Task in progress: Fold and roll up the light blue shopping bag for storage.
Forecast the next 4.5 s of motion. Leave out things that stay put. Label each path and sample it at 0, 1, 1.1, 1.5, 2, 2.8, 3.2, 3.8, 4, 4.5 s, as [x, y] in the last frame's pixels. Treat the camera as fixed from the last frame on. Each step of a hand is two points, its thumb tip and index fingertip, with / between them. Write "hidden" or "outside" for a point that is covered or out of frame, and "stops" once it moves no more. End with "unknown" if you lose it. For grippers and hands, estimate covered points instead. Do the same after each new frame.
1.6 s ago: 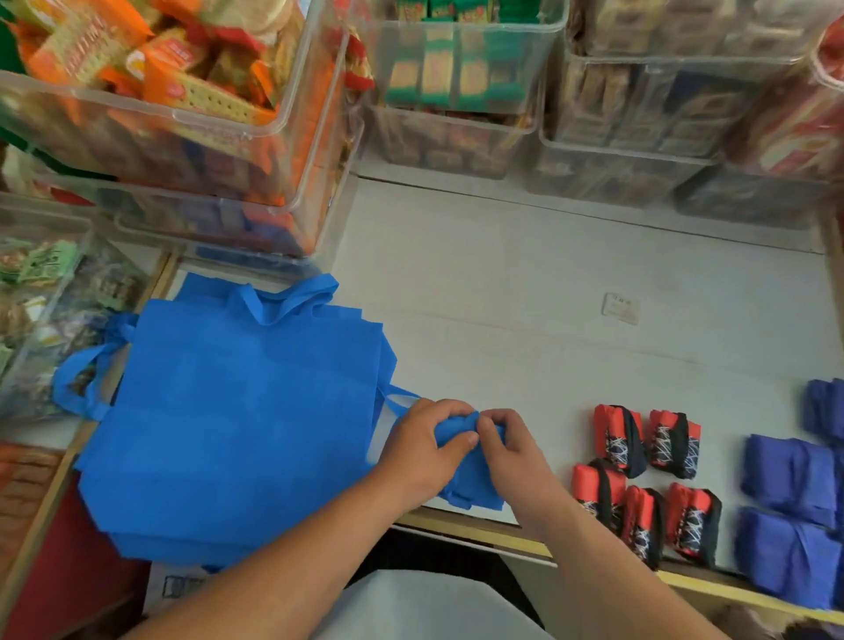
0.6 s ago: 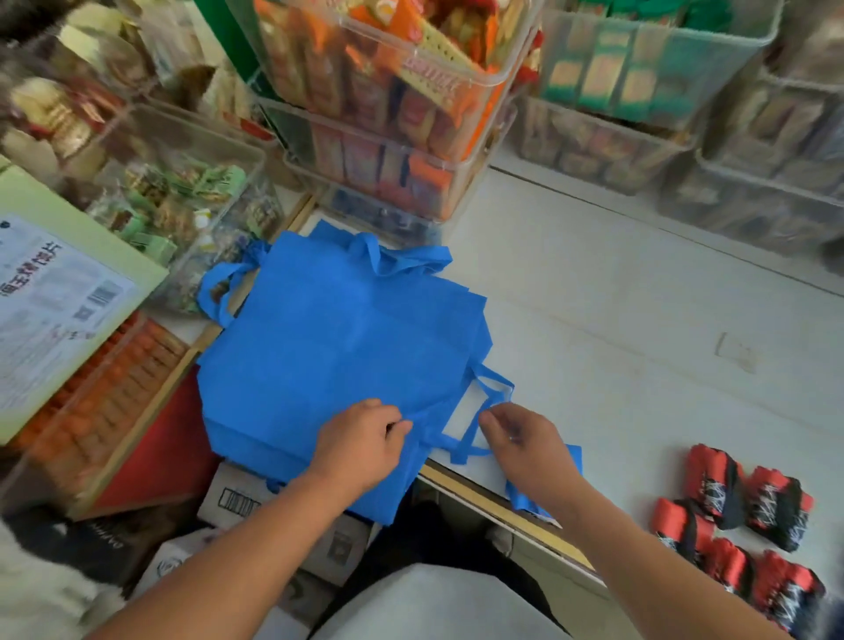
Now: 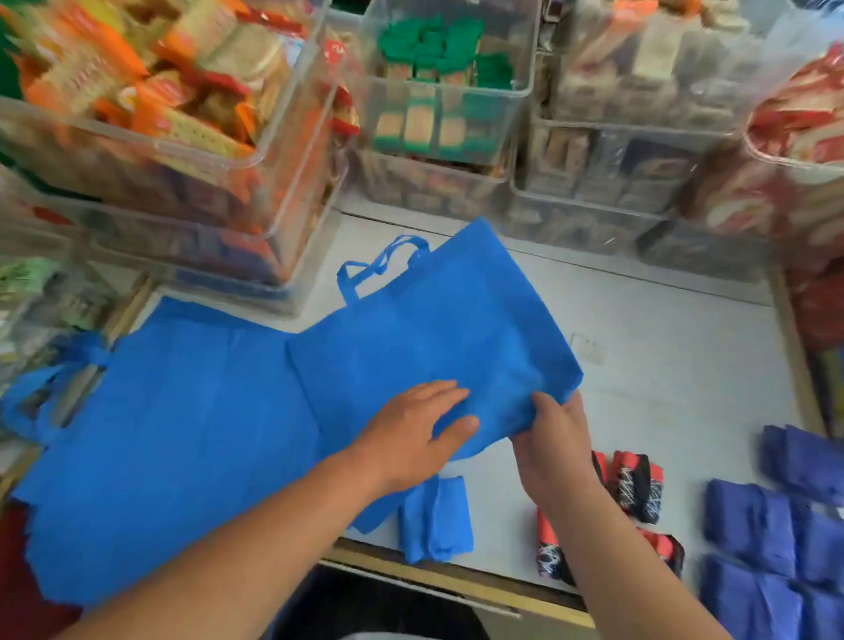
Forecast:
light blue shopping bag: [435, 350] [429, 328] [431, 345] [430, 364] [425, 363] [431, 355] [432, 350] [445, 346] [442, 354] [435, 350]
left hand: [475, 421]/[464, 388] [342, 338]/[342, 342] [348, 327]/[339, 331] [388, 383]/[389, 355] [358, 408]/[369, 386] [368, 342]/[357, 330] [377, 346]/[355, 338] [401, 367]/[377, 370] [404, 380]/[389, 372] [393, 419]/[395, 397]
right hand: [524, 411]/[523, 367] [521, 385]/[520, 383] [540, 365]/[551, 384] [520, 347]/[530, 356] [461, 380]/[465, 351] [505, 327]/[524, 327] [500, 321]/[520, 338] [480, 327]/[500, 298] [444, 342]/[458, 316] [431, 353]/[450, 308]

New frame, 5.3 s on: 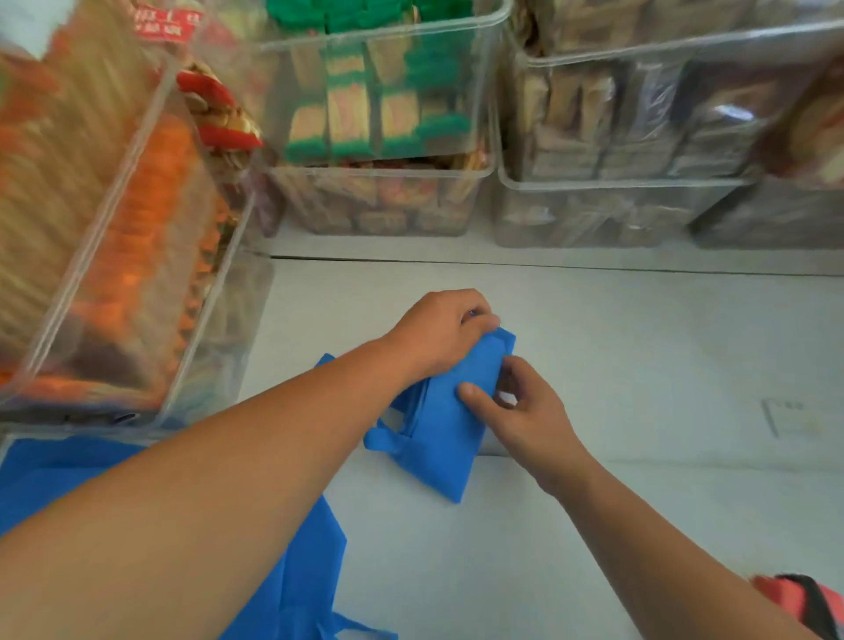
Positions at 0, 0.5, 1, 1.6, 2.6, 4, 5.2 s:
light blue shopping bag: [448, 416] [452, 393] [456, 393] [456, 378] [477, 395] hidden [476, 613]
left hand: [492, 318]/[488, 323] [433, 428]/[450, 398] [453, 469]/[458, 394] [470, 345]/[444, 334] [476, 391]/[459, 317] unknown
right hand: [473, 374]/[474, 370] [462, 343]/[479, 311] [470, 325]/[473, 324] [477, 329]/[472, 342] [478, 341]/[478, 335] unknown

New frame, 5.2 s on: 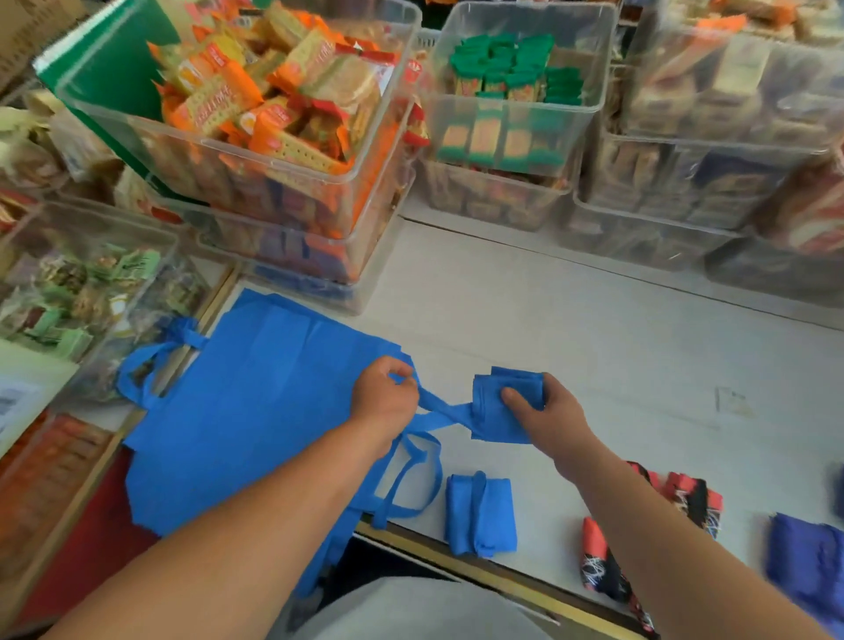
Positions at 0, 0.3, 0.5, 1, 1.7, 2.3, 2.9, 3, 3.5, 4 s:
light blue shopping bag: [506, 405] [482, 424] [468, 420] [459, 415] [473, 415] [466, 416] [467, 417] [466, 417] [469, 417] [479, 416]
left hand: [407, 380]/[413, 373] [423, 385]/[419, 382] [408, 379]/[409, 376] [402, 402]/[403, 396] [402, 422]/[395, 419] [439, 372]/[437, 378] [413, 392]/[411, 401] [416, 390]/[413, 399] [429, 381]/[418, 394] [438, 376]/[424, 388]
right hand: [507, 391]/[513, 386] [487, 408]/[515, 401] [489, 426]/[482, 408] [430, 409]/[469, 407] [437, 407]/[461, 372] [440, 398]/[457, 368] [447, 411]/[456, 383] [448, 410]/[455, 385] [452, 396]/[452, 373] [478, 402]/[507, 413]

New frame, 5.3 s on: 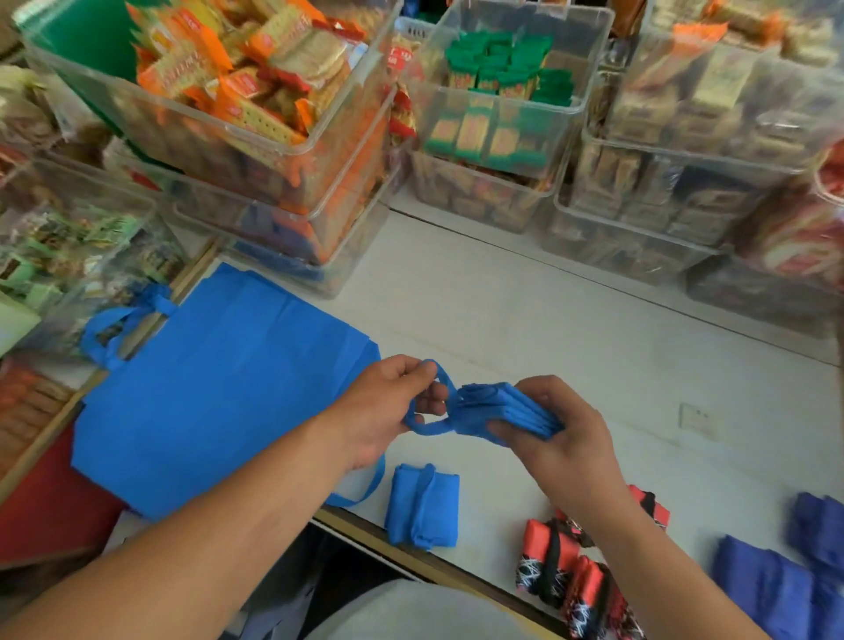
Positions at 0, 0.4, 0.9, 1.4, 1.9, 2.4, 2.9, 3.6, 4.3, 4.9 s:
light blue shopping bag: [501, 413] [473, 426] [478, 397] [480, 378] [467, 377] [467, 380] [473, 408] [473, 396] [468, 388] [456, 364]
left hand: [436, 367]/[440, 380] [459, 386]/[455, 395] [465, 350]/[484, 374] [459, 377]/[455, 367] [457, 350]/[451, 345] [444, 340]/[463, 334] [450, 366]/[450, 368] [440, 345]/[458, 327] [438, 354]/[440, 324] [427, 351]/[436, 332]
right hand: [495, 422]/[508, 402] [469, 445]/[467, 415] [480, 405]/[499, 394] [477, 385]/[485, 360] [462, 387]/[462, 356] [477, 377]/[466, 353] [475, 377]/[454, 367] [471, 371]/[472, 361] [483, 363]/[494, 345] [477, 344]/[470, 339]

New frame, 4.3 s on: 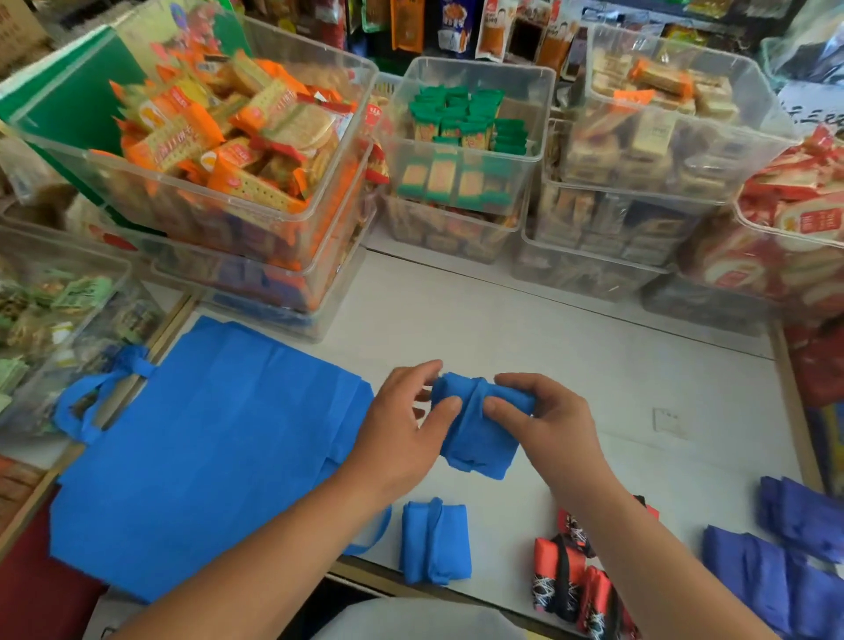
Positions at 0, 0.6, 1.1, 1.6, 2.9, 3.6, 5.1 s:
light blue shopping bag: [479, 424] [465, 402] [447, 387] [476, 402] [443, 469] [446, 463] [446, 463]
light blue shopping bag: [211, 455] [211, 455] [211, 455] [211, 455] [230, 458] [313, 456] [449, 370]
left hand: [448, 394]/[445, 365] [437, 392]/[442, 373] [427, 385]/[426, 366] [473, 405]/[452, 380] [325, 531]/[286, 491] [346, 421]/[340, 442] [375, 426]/[380, 400]
right hand: [489, 398]/[497, 380] [481, 381]/[474, 376] [460, 395]/[460, 381] [478, 416]/[486, 400] [396, 500]/[429, 449] [341, 471]/[365, 432] [459, 407]/[475, 398]

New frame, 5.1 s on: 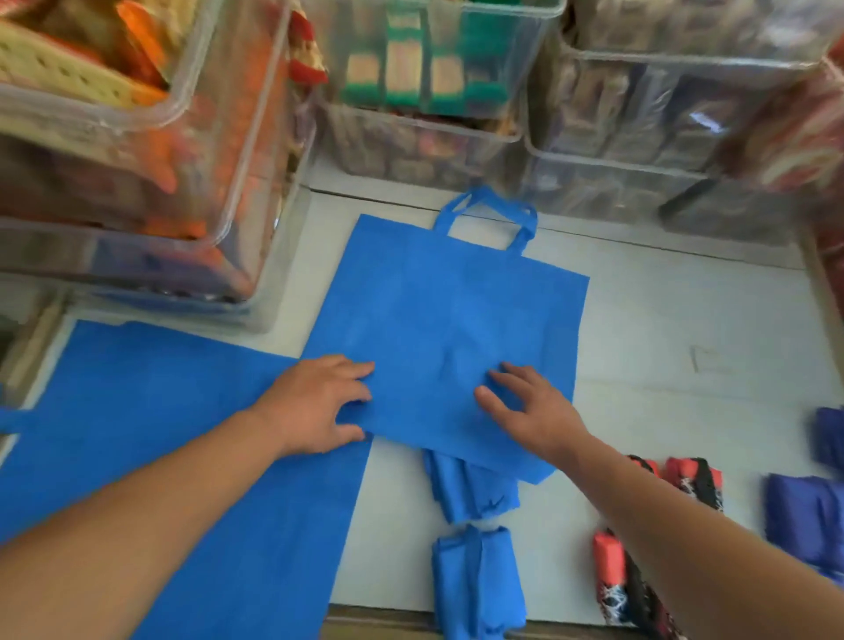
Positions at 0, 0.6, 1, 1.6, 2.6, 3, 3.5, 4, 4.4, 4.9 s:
light blue shopping bag: [448, 340] [490, 351] [465, 333] [449, 336] [455, 312] [453, 311] [447, 321] [468, 287] [476, 290] [471, 278]
left hand: [370, 439]/[369, 399] [387, 324]/[375, 325] [402, 366]/[394, 330] [383, 415]/[390, 382] [381, 336]/[375, 304] [381, 336]/[374, 313] [390, 349]/[364, 355] [416, 337]/[416, 347] [439, 338]/[445, 333] [438, 285]/[428, 293]
right hand: [478, 393]/[490, 373] [597, 341]/[598, 351] [539, 302]/[544, 307] [478, 355]/[478, 319] [530, 299]/[538, 303] [445, 324]/[468, 285] [462, 317]/[459, 284] [444, 360]/[440, 342] [449, 315]/[433, 306] [471, 249]/[467, 253]

